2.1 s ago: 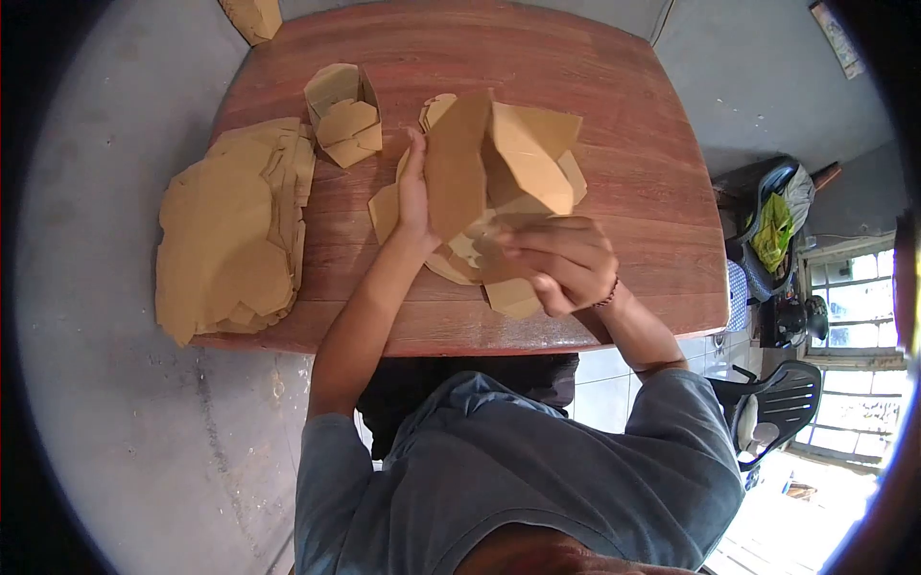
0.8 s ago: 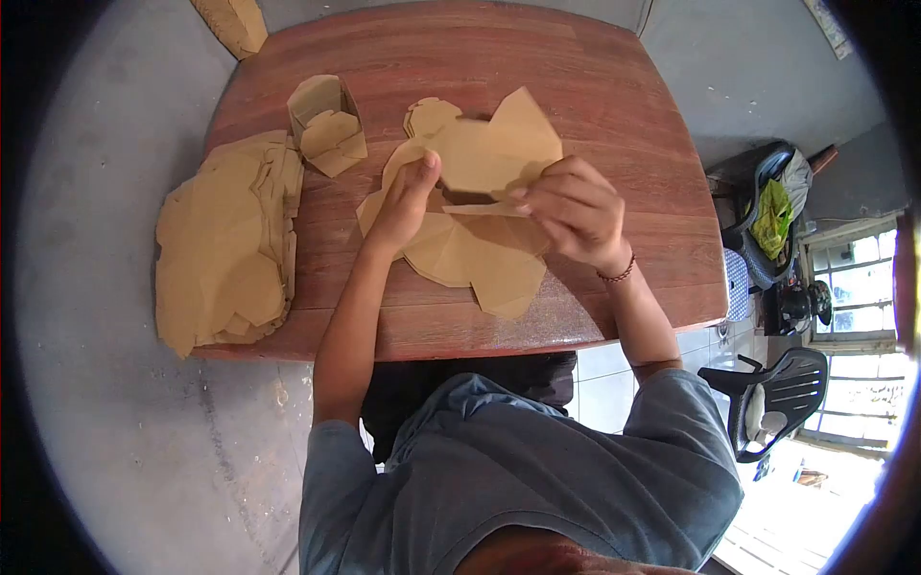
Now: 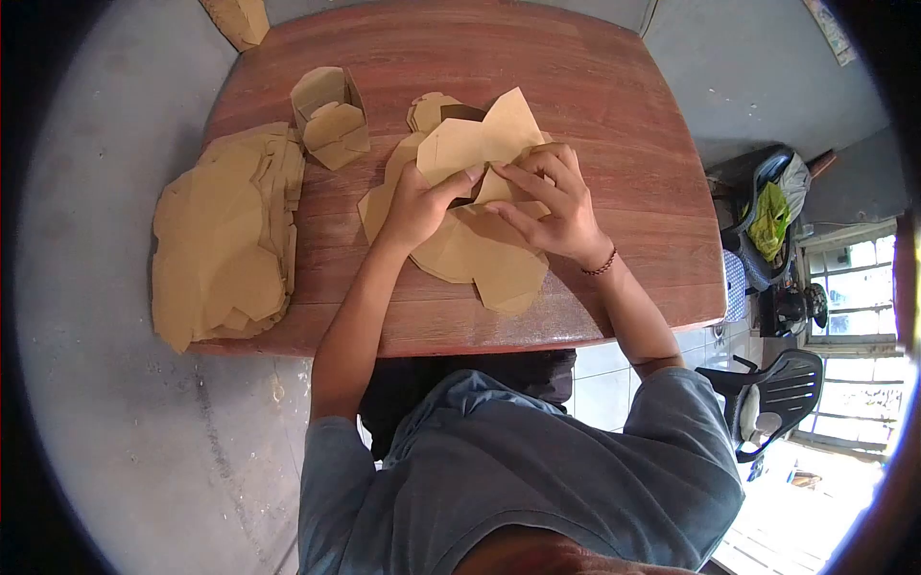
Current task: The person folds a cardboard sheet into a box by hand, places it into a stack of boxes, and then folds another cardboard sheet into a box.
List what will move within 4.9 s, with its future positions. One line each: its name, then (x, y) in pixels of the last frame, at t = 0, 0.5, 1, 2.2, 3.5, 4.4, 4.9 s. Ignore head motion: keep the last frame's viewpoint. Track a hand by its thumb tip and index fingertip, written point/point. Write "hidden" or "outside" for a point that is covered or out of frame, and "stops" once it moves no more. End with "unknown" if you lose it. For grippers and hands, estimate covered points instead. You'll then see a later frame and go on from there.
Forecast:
brown cardboard takeout box: (484, 158) (485, 158) (490, 171) (499, 193) (474, 172) (478, 189) (476, 194)
left hand: (474, 166)/(481, 154) (477, 169)/(483, 154) (491, 191)/(487, 160) (486, 223)/(489, 199) (463, 172)/(473, 158) (399, 174)/(458, 154) (390, 156)/(473, 152)
right hand: (495, 208)/(497, 169) (505, 192)/(503, 166) (507, 186)/(552, 102) (514, 200)/(518, 179) (489, 212)/(498, 165) (499, 232)/(494, 187) (498, 240)/(491, 190)

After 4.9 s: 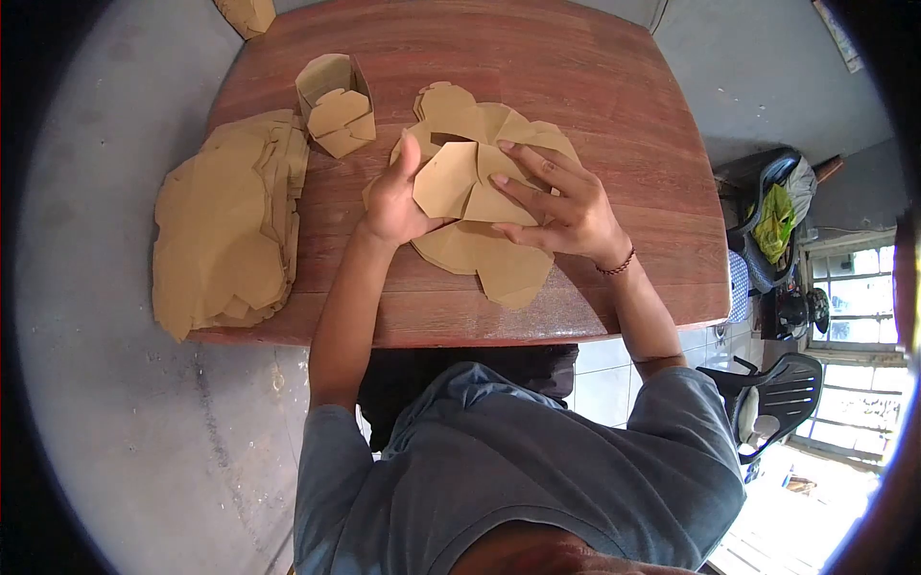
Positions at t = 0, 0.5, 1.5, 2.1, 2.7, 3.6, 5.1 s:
brown cardboard takeout box: (484, 184) (482, 187) (476, 165) (458, 174) (538, 115) (509, 119) (545, 111)
left hand: (396, 143)/(481, 141) (377, 125)/(480, 128) (439, 182)/(475, 131) (458, 166)/(492, 141) (514, 208)/(431, 100) (518, 190)/(427, 106) (366, 118)/(320, 88)
right hand: (505, 231)/(499, 180) (505, 230)/(498, 174) (512, 186)/(509, 162) (492, 209)/(493, 138) (562, 151)/(555, 121) (528, 154)/(534, 122) (561, 135)/(563, 103)

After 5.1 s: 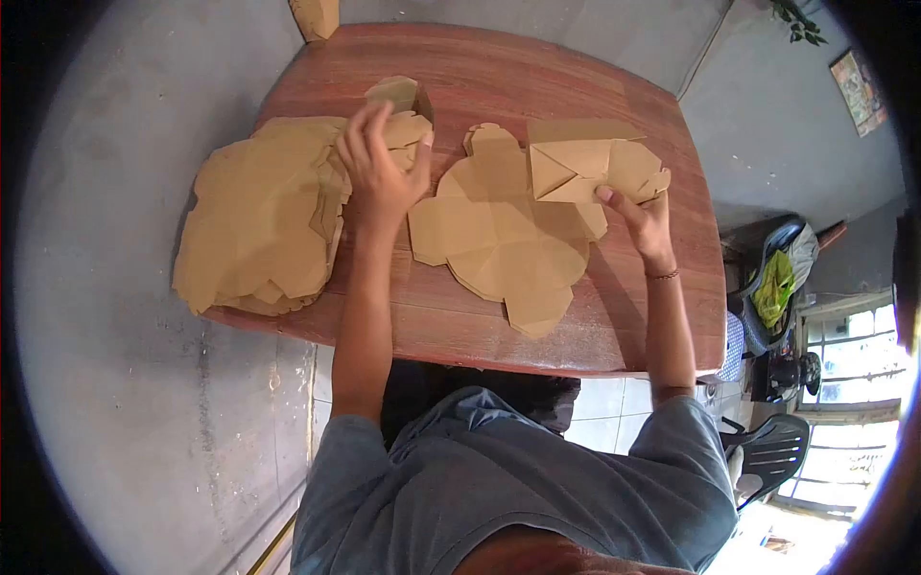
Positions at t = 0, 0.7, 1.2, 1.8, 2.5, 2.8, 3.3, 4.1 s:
brown cardboard takeout box: (590, 165) (434, 54) (417, 74) (399, 83) (402, 95) (394, 104) (397, 104) (401, 110)
left hand: (437, 143)/(403, 106) (401, 132)/(373, 121) (412, 134)/(375, 127) (406, 136)/(372, 137) (415, 127)/(365, 110) (356, 113)/(359, 119) (366, 118)/(370, 117) (363, 127)/(373, 117)
right hand: (601, 187)/(605, 161) (455, 57)/(454, 40) (444, 71)/(451, 60) (435, 91)/(420, 83) (435, 115)/(428, 103) (428, 125)/(404, 108) (405, 107)/(408, 78) (424, 104)/(439, 63)

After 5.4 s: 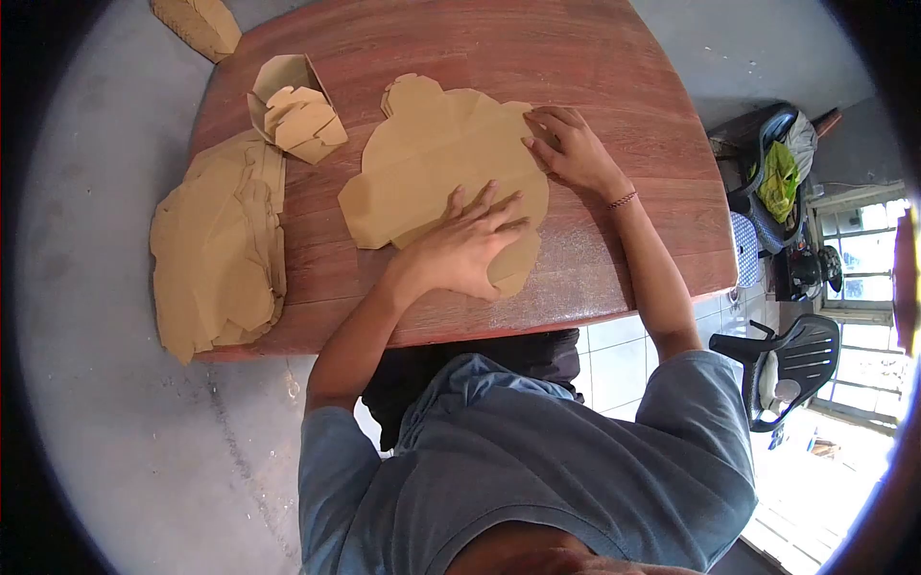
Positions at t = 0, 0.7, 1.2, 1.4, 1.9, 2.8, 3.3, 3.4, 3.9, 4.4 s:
brown die-cut cardboard box sheet: (450, 172) (448, 168) (447, 155) (447, 149) (574, 32) (508, 80) (469, 123) (469, 125) (477, 142) (486, 164)
left hand: (491, 295)/(522, 222) (464, 256)/(496, 206) (476, 202)/(494, 187) (483, 198)/(494, 178) (445, 147)/(376, 97) (464, 163)/(448, 124) (446, 156)/(431, 127) (457, 164)/(446, 135) (464, 167)/(450, 146) (472, 183)/(470, 166)
right hand: (531, 140)/(533, 115) (527, 142)/(531, 114) (501, 238)/(489, 181) (509, 195)/(493, 166) (629, 89)/(623, 80) (564, 111)/(560, 105) (596, 100)/(639, 62) (557, 134)/(579, 81) (497, 194)/(504, 176) (501, 202)/(513, 187)

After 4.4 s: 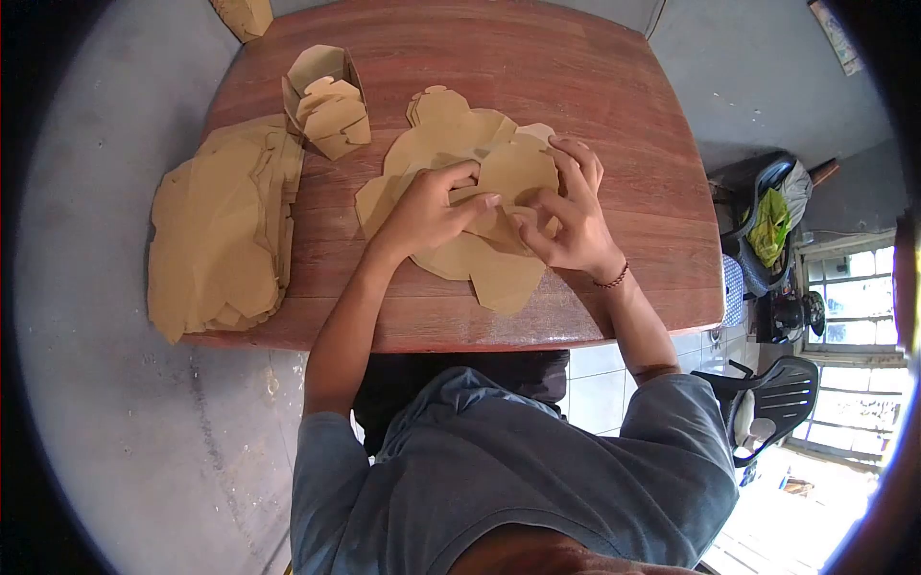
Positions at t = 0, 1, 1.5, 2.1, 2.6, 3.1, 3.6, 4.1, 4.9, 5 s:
brown die-cut cardboard box sheet: (504, 184) (509, 177) (502, 181) (485, 171) (547, 139) (523, 137) (530, 135) (521, 172) (515, 183) (515, 183)
left hand: (497, 200)/(494, 184) (500, 191)/(495, 187) (490, 199)/(476, 194) (497, 210)/(495, 200) (517, 197)/(453, 117) (491, 174)/(495, 152) (487, 171)/(506, 169) (498, 183)/(478, 120) (488, 195)/(512, 153) (498, 197)/(517, 153)
right hand: (521, 222)/(534, 209) (531, 203)/(543, 187) (532, 219)/(546, 174) (539, 225)/(541, 211) (554, 187)/(560, 161) (528, 205)/(530, 181) (529, 194)/(535, 166) (532, 212)/(536, 177) (521, 220)/(528, 176) (520, 220)/(528, 175)

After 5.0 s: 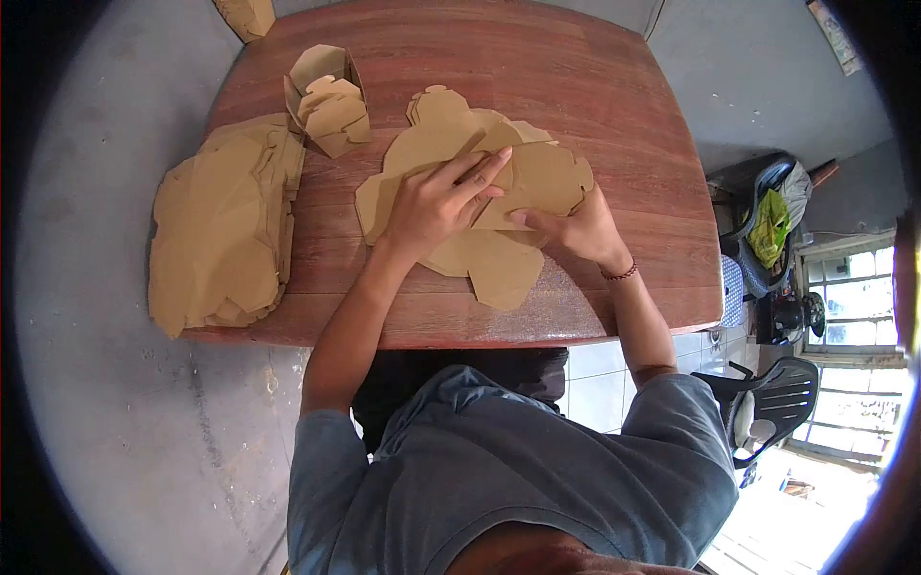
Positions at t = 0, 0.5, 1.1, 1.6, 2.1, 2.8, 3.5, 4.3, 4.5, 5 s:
brown die-cut cardboard box sheet: (512, 180) (508, 181) (513, 158) (523, 170) (531, 193) (520, 173) (511, 158) (533, 112) (531, 126) (508, 170)
left hand: (495, 194)/(514, 150) (491, 206)/(513, 170) (441, 144)/(479, 140) (451, 154)/(478, 145) (460, 166)/(487, 143) (445, 151)/(487, 148) (429, 137)/(476, 143) (398, 121)/(414, 108) (404, 130)/(414, 109) (479, 154)/(485, 156)
right hand: (517, 216)/(525, 172) (518, 212)/(523, 177) (514, 228)/(496, 198) (524, 214)/(507, 192) (499, 259)/(483, 237) (504, 243)/(487, 237) (590, 176)/(581, 128) (605, 146)/(614, 131) (589, 154)/(594, 143) (532, 196)/(530, 187)

